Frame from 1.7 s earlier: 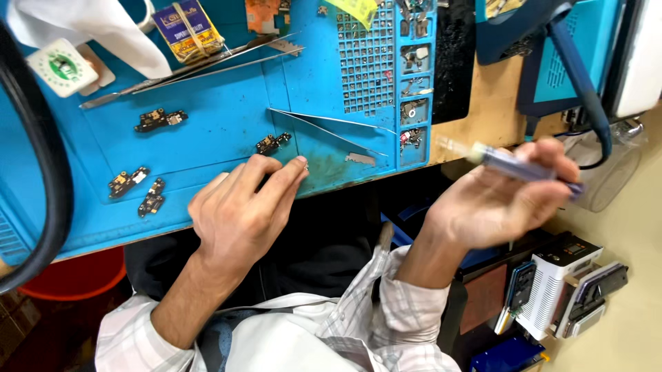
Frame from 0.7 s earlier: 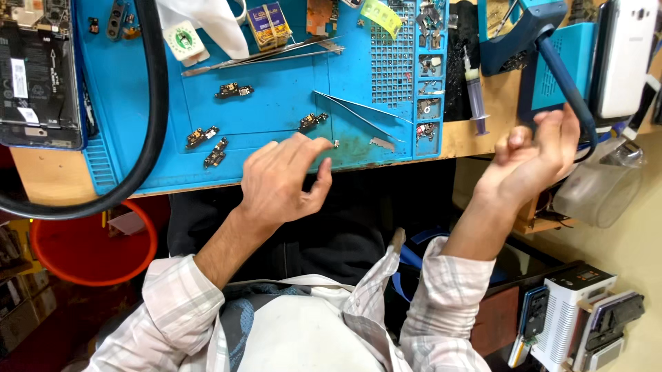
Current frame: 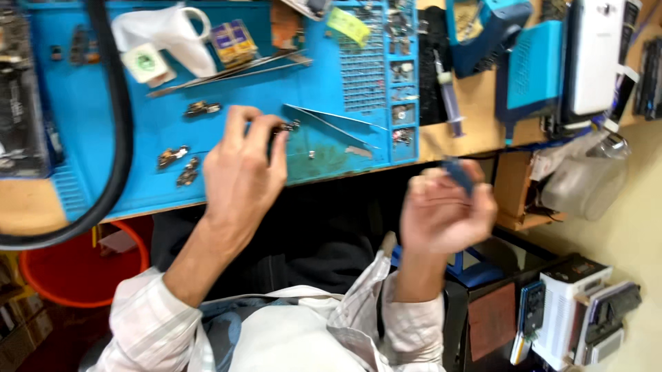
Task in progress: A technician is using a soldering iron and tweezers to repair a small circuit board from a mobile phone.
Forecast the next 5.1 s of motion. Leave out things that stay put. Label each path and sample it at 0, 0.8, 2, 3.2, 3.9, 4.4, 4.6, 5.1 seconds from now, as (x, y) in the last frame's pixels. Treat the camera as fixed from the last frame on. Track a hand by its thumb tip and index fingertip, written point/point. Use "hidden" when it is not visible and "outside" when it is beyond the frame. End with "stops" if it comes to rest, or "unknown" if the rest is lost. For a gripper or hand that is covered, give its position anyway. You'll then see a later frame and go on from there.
blue soldering iron: (456, 174) (411, 183) (351, 181) (346, 180) (360, 177) (373, 184) stops
left hand: (284, 135)/(279, 128) (276, 135)/(281, 124) (262, 123)/(268, 117) (263, 123)/(270, 117) (280, 130)/(282, 123) (299, 131)/(308, 139) stops
right hand: (487, 189)/(472, 165) (435, 185)/(427, 178) (329, 170)/(338, 166) (324, 169)/(333, 167) (345, 169)/(356, 166) (355, 175)/(367, 176) stops

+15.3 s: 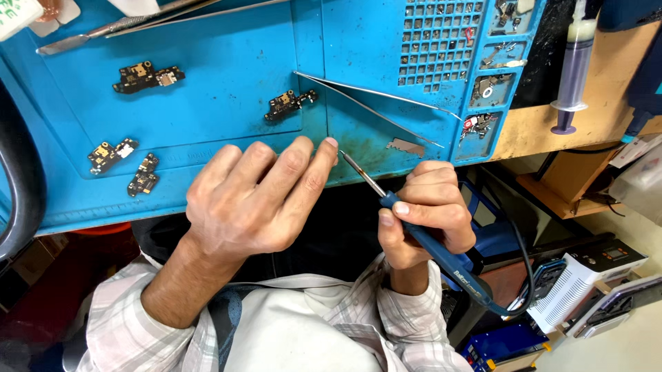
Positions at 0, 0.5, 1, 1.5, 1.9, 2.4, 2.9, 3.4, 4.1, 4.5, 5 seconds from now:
blue soldering iron: (412, 226) (410, 225) (409, 224) (410, 227) (410, 226) (420, 226) (457, 206) (518, 293) (509, 220) (476, 204) (475, 203)
metal tweezers: (372, 99) (372, 99) (372, 99) (372, 99) (372, 99) (372, 99) (377, 110) (365, 229) (237, 219) (254, 214) (259, 210)
left hand: (324, 144)/(327, 141) (327, 145)/(329, 138) (326, 145)/(328, 140) (326, 145)/(328, 141) (325, 142)/(328, 142) (328, 138)/(327, 147) (321, 195)/(328, 157) (326, 245)/(314, 213) (327, 192)/(322, 175) (332, 180)/(325, 171) (327, 174)/(323, 165)
right hand: (389, 212)/(405, 212) (386, 209)/(402, 211) (386, 209)/(402, 210) (387, 212)/(402, 212) (386, 212)/(401, 212) (400, 214)/(416, 212) (416, 165)/(439, 153) (421, 250)/(482, 281) (454, 216)/(484, 210) (429, 195)/(450, 196) (430, 192)/(450, 194)

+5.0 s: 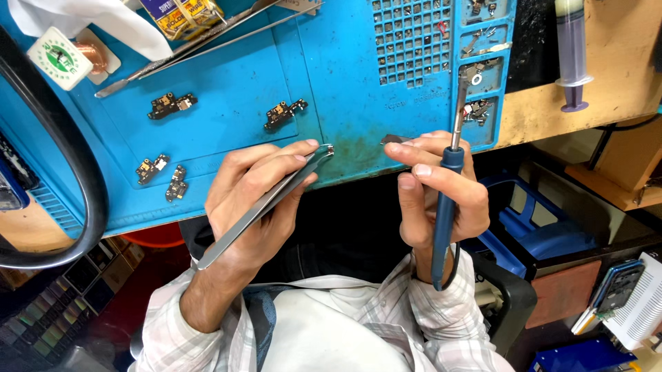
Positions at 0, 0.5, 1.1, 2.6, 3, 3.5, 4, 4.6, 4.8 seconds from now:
blue soldering iron: (449, 182) (450, 182) (449, 181) (363, 168) (363, 167) (358, 168) (360, 167) (416, 201) (410, 203)
metal tweezers: (264, 206) (266, 207) (268, 210) (276, 218) (276, 217) (265, 209) (267, 212) (265, 203) (261, 191)
left hand: (311, 168)/(303, 158) (310, 167)/(304, 158) (312, 169)/(302, 166) (310, 176)/(298, 171) (310, 176)/(298, 170) (303, 171)/(292, 161) (302, 172)/(292, 164) (299, 160)/(292, 158) (297, 158)/(290, 153)
right hand: (407, 176)/(424, 176) (408, 177)/(425, 177) (408, 175)/(426, 176) (334, 155)/(332, 157) (332, 152)/(330, 156) (331, 149)/(325, 156) (329, 146)/(328, 155) (394, 194)/(415, 174) (386, 194)/(404, 183)

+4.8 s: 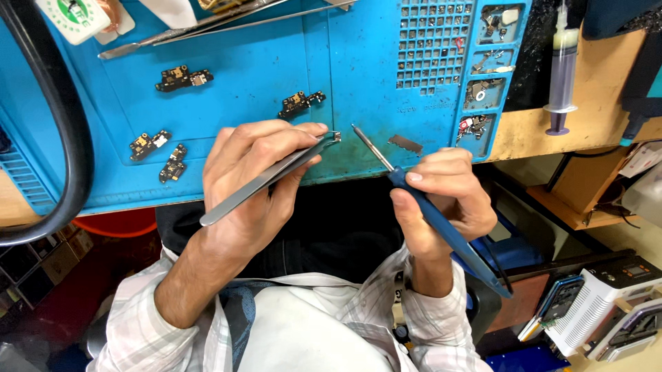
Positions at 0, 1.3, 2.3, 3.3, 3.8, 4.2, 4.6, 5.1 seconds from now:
blue soldering iron: (420, 202) (409, 204) (407, 205) (418, 199) (433, 198) (413, 211) (403, 209) (401, 208)
right hand: (399, 191)/(415, 182) (390, 190)/(406, 190) (393, 188)/(405, 190) (427, 219)/(425, 190) (436, 210)/(433, 190) (393, 199)/(413, 200) (384, 194)/(401, 198) (381, 194)/(399, 196)

